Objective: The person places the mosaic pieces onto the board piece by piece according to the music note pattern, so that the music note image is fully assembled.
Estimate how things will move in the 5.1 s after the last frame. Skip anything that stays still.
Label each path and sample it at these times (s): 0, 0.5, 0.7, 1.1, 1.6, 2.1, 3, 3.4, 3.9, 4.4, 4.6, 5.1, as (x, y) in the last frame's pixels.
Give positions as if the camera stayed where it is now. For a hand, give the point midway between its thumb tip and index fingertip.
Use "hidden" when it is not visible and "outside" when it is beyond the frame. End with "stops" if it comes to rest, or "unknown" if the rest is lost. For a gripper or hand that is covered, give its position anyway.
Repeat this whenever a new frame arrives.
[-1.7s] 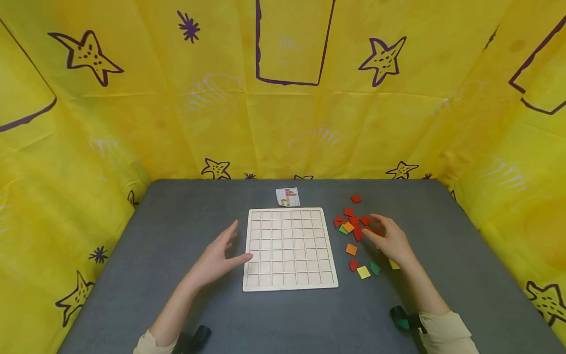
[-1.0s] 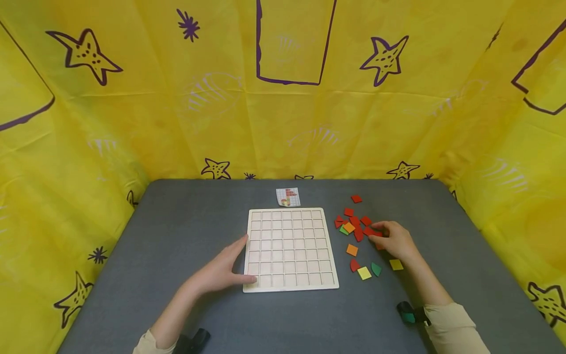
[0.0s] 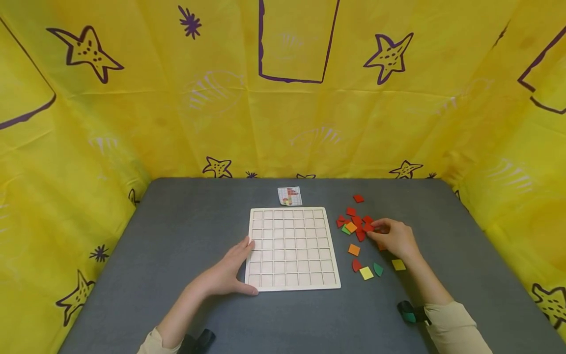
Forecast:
red square tile: (368, 227) (339, 220) (324, 219) (301, 215) (292, 212) stops
red triangle tile: (342, 218) (342, 218) (342, 218) (342, 218) (342, 218) (342, 218) (342, 218) (342, 218) (341, 218) (340, 217) (340, 216) (331, 212)
right hand: (368, 231) (337, 223) (323, 223) (300, 219) (290, 215) (287, 215) (336, 212) (343, 217) (340, 218) (338, 219) (338, 219) (327, 213)

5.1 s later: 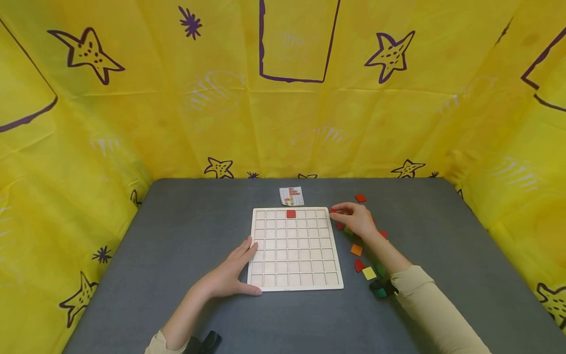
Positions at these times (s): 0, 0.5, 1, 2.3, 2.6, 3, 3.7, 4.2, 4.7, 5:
red triangle tile: (333, 211) (308, 212) (301, 211) stops
red square tile: (353, 210) (353, 210) (353, 210) (353, 210) (353, 210) (353, 210) (353, 210) (345, 207) (317, 212) (303, 217)
right hand: (329, 213) (304, 216) (295, 215) (328, 213) (345, 212) (355, 211) (353, 212) (343, 210) (316, 215) (301, 220)

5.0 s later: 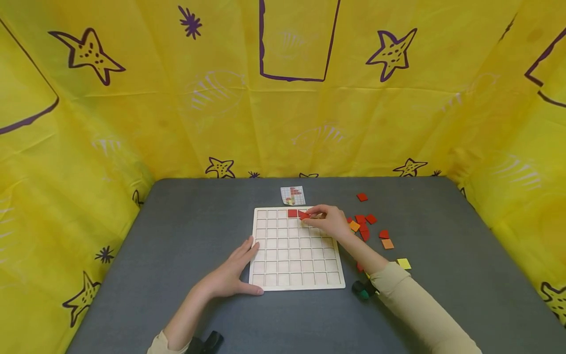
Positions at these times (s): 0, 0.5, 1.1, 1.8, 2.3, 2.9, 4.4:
red square tile: (304, 216) (296, 221) stops
right hand: (302, 219) (292, 224) (291, 224) (323, 220) (362, 228) (367, 228) (365, 225)

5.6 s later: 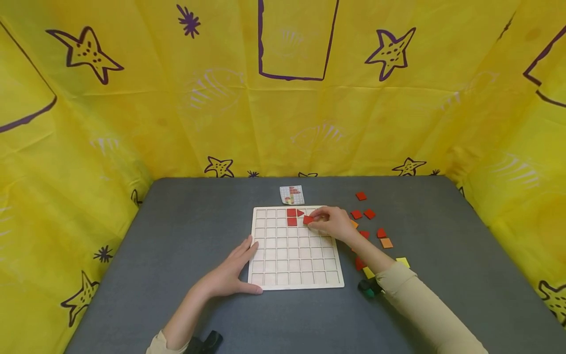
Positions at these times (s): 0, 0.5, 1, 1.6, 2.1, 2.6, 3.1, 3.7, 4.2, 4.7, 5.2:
red triangle tile: (347, 219) (347, 219) (347, 219) (347, 219) (347, 219) (347, 219) (347, 219) (347, 218) (345, 217) (326, 216) (311, 221)
right hand: (307, 223) (301, 223) (305, 221) (350, 214) (348, 223) (354, 222) (350, 219) (349, 219) (346, 216) (327, 217) (312, 222)

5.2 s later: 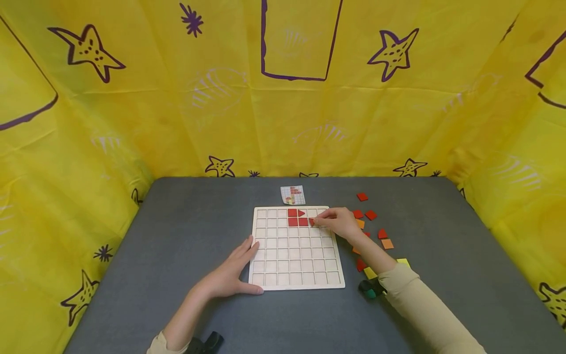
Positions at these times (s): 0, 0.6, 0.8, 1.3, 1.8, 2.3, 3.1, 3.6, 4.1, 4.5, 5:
red square tile: (371, 214) (371, 214) (371, 214) (371, 214) (371, 214) (371, 214) (349, 214) (315, 225) (296, 230) stops
right hand: (313, 222) (314, 223) (313, 223) (335, 216) (363, 224) (372, 216) (349, 218) (313, 228) (295, 233) (293, 234) (298, 229)

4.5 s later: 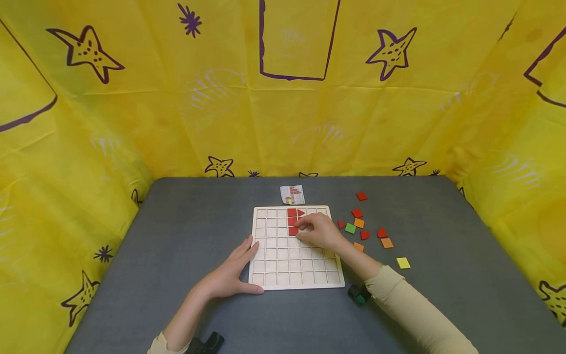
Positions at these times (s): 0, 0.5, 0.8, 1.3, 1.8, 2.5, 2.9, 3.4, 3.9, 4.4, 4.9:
red square tile: (357, 213) (357, 213) (357, 213) (357, 213) (356, 212) (345, 212) (321, 219) (307, 230) stops
right hand: (292, 234) (298, 229) (327, 215) (357, 214) (356, 215) (343, 215) (321, 223) (304, 233) (302, 232) (313, 222) (346, 205)

